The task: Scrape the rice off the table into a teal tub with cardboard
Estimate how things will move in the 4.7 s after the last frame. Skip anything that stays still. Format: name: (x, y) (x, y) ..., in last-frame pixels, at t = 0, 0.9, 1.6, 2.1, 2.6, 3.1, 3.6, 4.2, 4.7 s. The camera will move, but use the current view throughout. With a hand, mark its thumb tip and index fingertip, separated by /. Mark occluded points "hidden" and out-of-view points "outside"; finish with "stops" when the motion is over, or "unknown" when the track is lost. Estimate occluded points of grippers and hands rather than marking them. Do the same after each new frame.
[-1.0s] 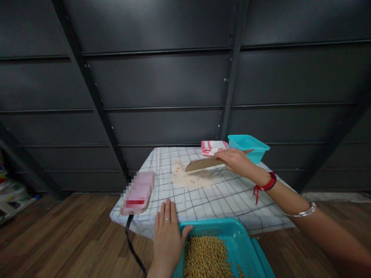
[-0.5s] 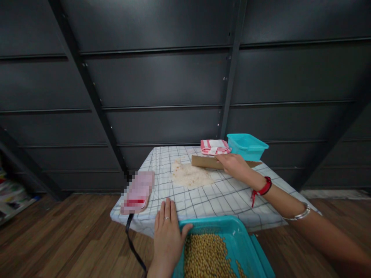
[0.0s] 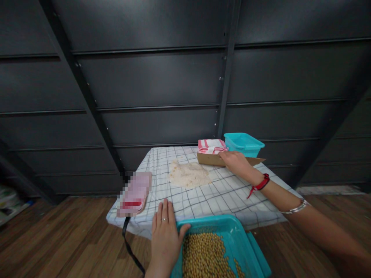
brown cardboard sheet: (226, 160) (244, 175) (248, 177) (256, 182) (261, 187) (261, 193) (252, 191) (254, 198) (251, 204)
right hand: (228, 158)/(221, 157) (244, 173)/(236, 173) (250, 176)/(240, 175) (263, 181)/(248, 178) (266, 185)/(254, 183) (270, 192)/(255, 188) (257, 189)/(245, 187) (255, 198)/(244, 196) (254, 205)/(244, 208)

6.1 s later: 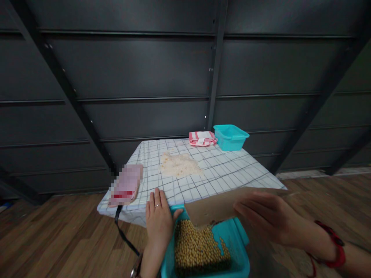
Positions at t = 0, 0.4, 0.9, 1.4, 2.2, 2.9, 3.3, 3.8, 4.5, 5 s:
brown cardboard sheet: (235, 204) (233, 179) (235, 165) (238, 168) (241, 169) (237, 170) (240, 178) (240, 178) (246, 184) (248, 186)
right hand: (248, 208)/(235, 211) (245, 181)/(234, 183) (239, 165)/(232, 166) (242, 168)/(234, 170) (255, 172)/(242, 172) (250, 174)/(236, 173) (256, 184)/(240, 184) (257, 184)/(240, 183) (264, 192)/(248, 189) (266, 195)/(252, 192)

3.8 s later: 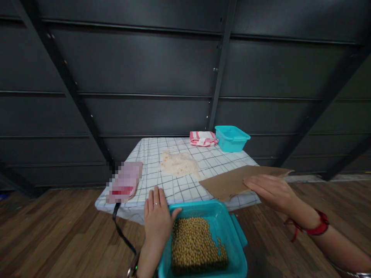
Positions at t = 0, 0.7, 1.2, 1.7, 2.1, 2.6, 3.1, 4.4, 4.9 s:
brown cardboard sheet: (242, 180) (248, 186) (250, 188) (239, 187) (217, 161) (213, 166) (212, 172) stops
right hand: (259, 186)/(242, 185) (266, 195)/(250, 191) (269, 198)/(254, 194) (259, 191)/(243, 189) (226, 163)/(216, 164) (223, 167)/(211, 168) (223, 176)/(212, 176) stops

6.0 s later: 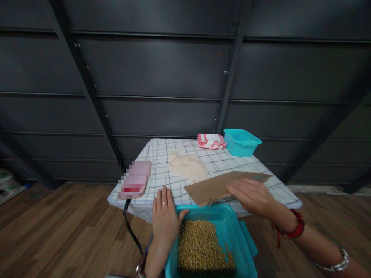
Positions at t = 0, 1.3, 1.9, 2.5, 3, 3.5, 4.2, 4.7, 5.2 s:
brown cardboard sheet: (225, 185) (226, 190) (227, 193) (229, 189) (239, 206) (243, 192) (228, 182) (212, 160) (209, 148)
right hand: (240, 189)/(226, 191) (240, 195)/(227, 196) (242, 197)/(229, 197) (247, 191)/(233, 191) (260, 215)/(242, 213) (260, 197)/(246, 197) (242, 187)/(230, 187) (217, 156)/(211, 158) (214, 144)/(208, 145)

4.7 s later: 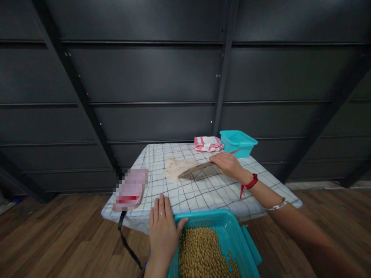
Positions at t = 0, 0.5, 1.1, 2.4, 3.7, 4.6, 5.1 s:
brown cardboard sheet: (209, 164) (205, 152) (211, 157) (234, 167) (234, 176) (228, 189) (243, 194)
right hand: (214, 160)/(208, 163) (210, 148)/(204, 149) (218, 153)/(209, 154) (237, 166)/(231, 167) (247, 175)/(235, 177) (241, 186)/(229, 191) (260, 193)/(248, 196)

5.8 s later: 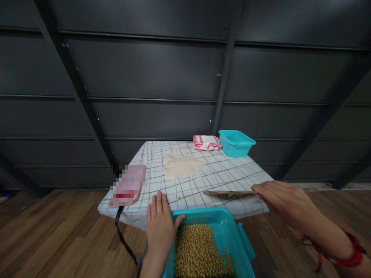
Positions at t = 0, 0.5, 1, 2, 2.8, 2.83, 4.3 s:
brown cardboard sheet: (250, 194) (257, 206) (212, 186) (221, 154) (214, 152) stops
right hand: (262, 192)/(252, 194) (279, 205)/(264, 207) (223, 185)/(215, 188) (222, 151)/(219, 151) (212, 149)/(209, 149) (213, 149)/(209, 149) (212, 144)/(209, 145)

